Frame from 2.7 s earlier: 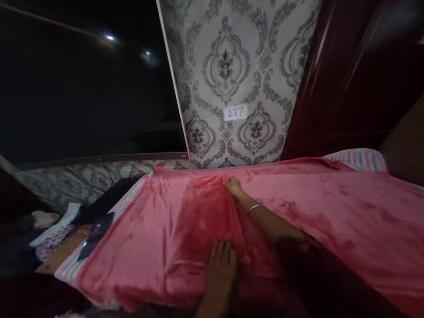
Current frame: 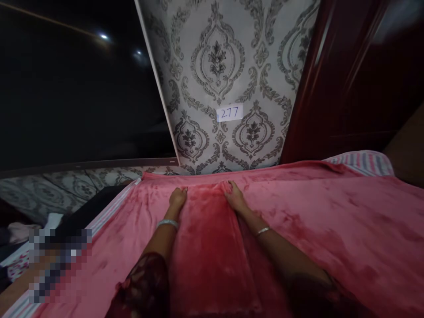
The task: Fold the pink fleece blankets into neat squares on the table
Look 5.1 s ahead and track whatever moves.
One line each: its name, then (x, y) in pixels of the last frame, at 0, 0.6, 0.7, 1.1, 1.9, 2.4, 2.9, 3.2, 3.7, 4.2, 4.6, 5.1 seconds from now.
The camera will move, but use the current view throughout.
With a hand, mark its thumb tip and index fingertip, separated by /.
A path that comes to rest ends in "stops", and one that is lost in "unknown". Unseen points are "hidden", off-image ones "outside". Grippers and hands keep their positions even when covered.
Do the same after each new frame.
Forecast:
pink fleece blanket (narrow, layered): (272, 238) (272, 236) (272, 231) (275, 229) (283, 233) stops
left hand: (186, 189)/(182, 192) (186, 188)/(181, 190) (186, 188)/(182, 190) (187, 190)/(183, 191) (197, 221)/(193, 205) (201, 230)/(195, 212) (233, 294)/(230, 259) (232, 295)/(234, 264) outside/(233, 314) (182, 294)/(181, 265) (184, 259)/(182, 235) (194, 274)/(192, 244)
right hand: (225, 193)/(227, 181) (228, 192)/(227, 178) (219, 188)/(220, 173) (210, 199)/(218, 187) (206, 225)/(211, 204) (213, 234)/(217, 211) (234, 268)/(228, 240) (234, 267)/(229, 240) (234, 267)/(228, 240) (212, 295)/(206, 259) (192, 216)/(191, 201) (175, 210)/(180, 195)

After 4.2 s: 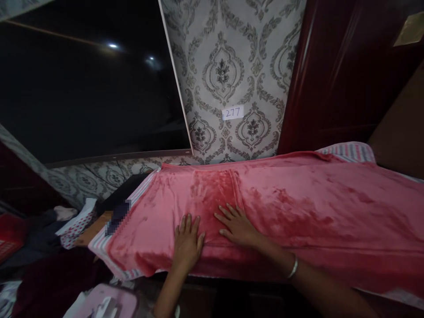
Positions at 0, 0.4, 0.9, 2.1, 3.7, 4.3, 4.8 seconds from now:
large pink fleece blanket: (147, 221) (147, 221) (147, 221) (158, 225) (151, 227) (145, 228) (179, 189)
left hand: (199, 233)/(198, 219) (200, 214)/(197, 201) (207, 226)/(205, 208) (131, 220)/(132, 218) (122, 236)/(120, 238) (106, 245)/(101, 251) unknown
right hand: (219, 233)/(215, 215) (205, 189)/(203, 180) (191, 188)/(194, 179) (223, 211)/(219, 204) (224, 211)/(219, 205) (222, 209)/(217, 204) (266, 197)/(258, 189)

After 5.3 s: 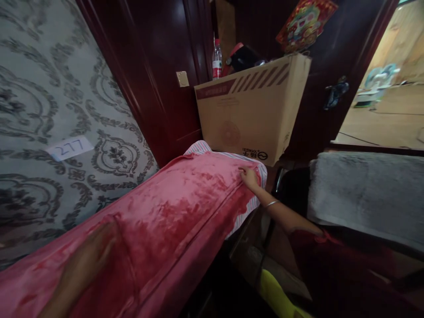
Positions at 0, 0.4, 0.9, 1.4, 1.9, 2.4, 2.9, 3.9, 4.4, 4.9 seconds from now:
large pink fleece blanket: (202, 247) (220, 228) (223, 222) (225, 215) (230, 184) stops
left hand: (121, 234)/(124, 222) (177, 213)/(177, 201) (189, 215)/(190, 203) (191, 217)/(193, 203) (192, 218)/(194, 203) (189, 218)/(192, 203) (173, 206)/(168, 197) (197, 231)/(199, 214) (199, 236)/(202, 216) (182, 216)/(187, 207)
right hand: (241, 173)/(236, 168) (253, 168)/(254, 166) (256, 165)/(256, 165) (251, 163)/(252, 157) (226, 169)/(228, 163) (217, 167)/(217, 163) (214, 166)/(214, 161) (243, 167)/(247, 168) unknown

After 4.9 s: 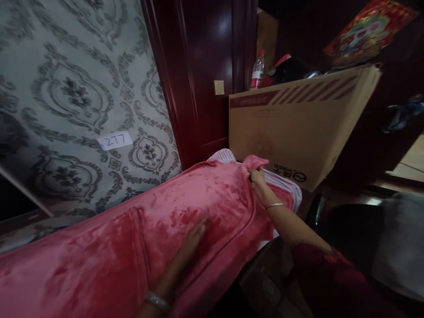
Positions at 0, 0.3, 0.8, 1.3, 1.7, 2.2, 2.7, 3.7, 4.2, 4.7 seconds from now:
pink fleece blanket (narrow, layered): (185, 221) (180, 223) (178, 233) (172, 239) (170, 236) (170, 236) (172, 236) (172, 233) (175, 235) (175, 244)
left hand: (204, 225)/(209, 216) (164, 209)/(175, 207) (175, 204)/(174, 202) unknown
right hand: (247, 167)/(247, 165) (209, 210)/(200, 191) (213, 240)/(201, 238) (205, 255)/(190, 249) (205, 247)/(193, 239) (198, 260)/(186, 260) (201, 264)/(188, 265) (202, 266)/(190, 264) (240, 228)/(229, 216) (248, 220)/(240, 208)

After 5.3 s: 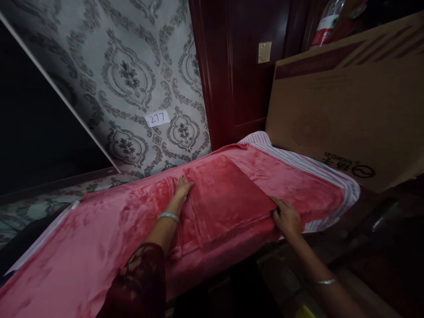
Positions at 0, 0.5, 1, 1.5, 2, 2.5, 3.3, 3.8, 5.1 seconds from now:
pink fleece blanket (narrow, layered): (199, 208) (198, 206) (201, 203) (202, 211) (202, 211) (202, 211) (202, 211) (202, 211) (191, 213)
left hand: (194, 183)/(184, 175) (190, 176)/(188, 170) (189, 171)/(185, 165) (201, 176)/(193, 172) (201, 176)/(192, 172) (197, 197)/(194, 188) (161, 195)/(161, 189) (175, 188)/(175, 182) (124, 235)/(132, 217)
right hand: (275, 208)/(268, 196) (273, 209)/(267, 197) (252, 171)/(248, 163) (216, 169)/(217, 164) (217, 169)/(218, 165) (202, 209)/(201, 195) (167, 245)/(163, 227) (170, 257)/(162, 238) (139, 216)/(143, 202)

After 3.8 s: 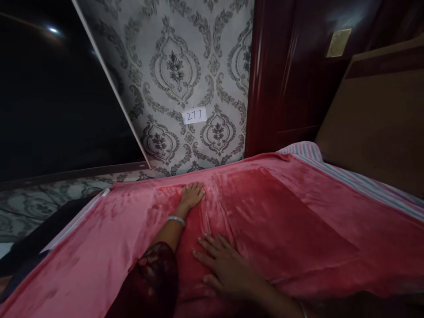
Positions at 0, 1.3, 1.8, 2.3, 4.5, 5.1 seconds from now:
pink fleece blanket (narrow, layered): (232, 230) (231, 231) (236, 223) (261, 217) (206, 233) (202, 233)
left hand: (204, 191)/(202, 184) (157, 245)/(163, 221) (170, 224)/(173, 210) (231, 223)/(226, 217) (171, 237)/(152, 219) unknown
right hand: (203, 283)/(192, 253) (172, 223)/(175, 206) (190, 183)/(189, 185) (290, 190)/(284, 188) (253, 190)/(253, 188) (276, 230)/(269, 229)

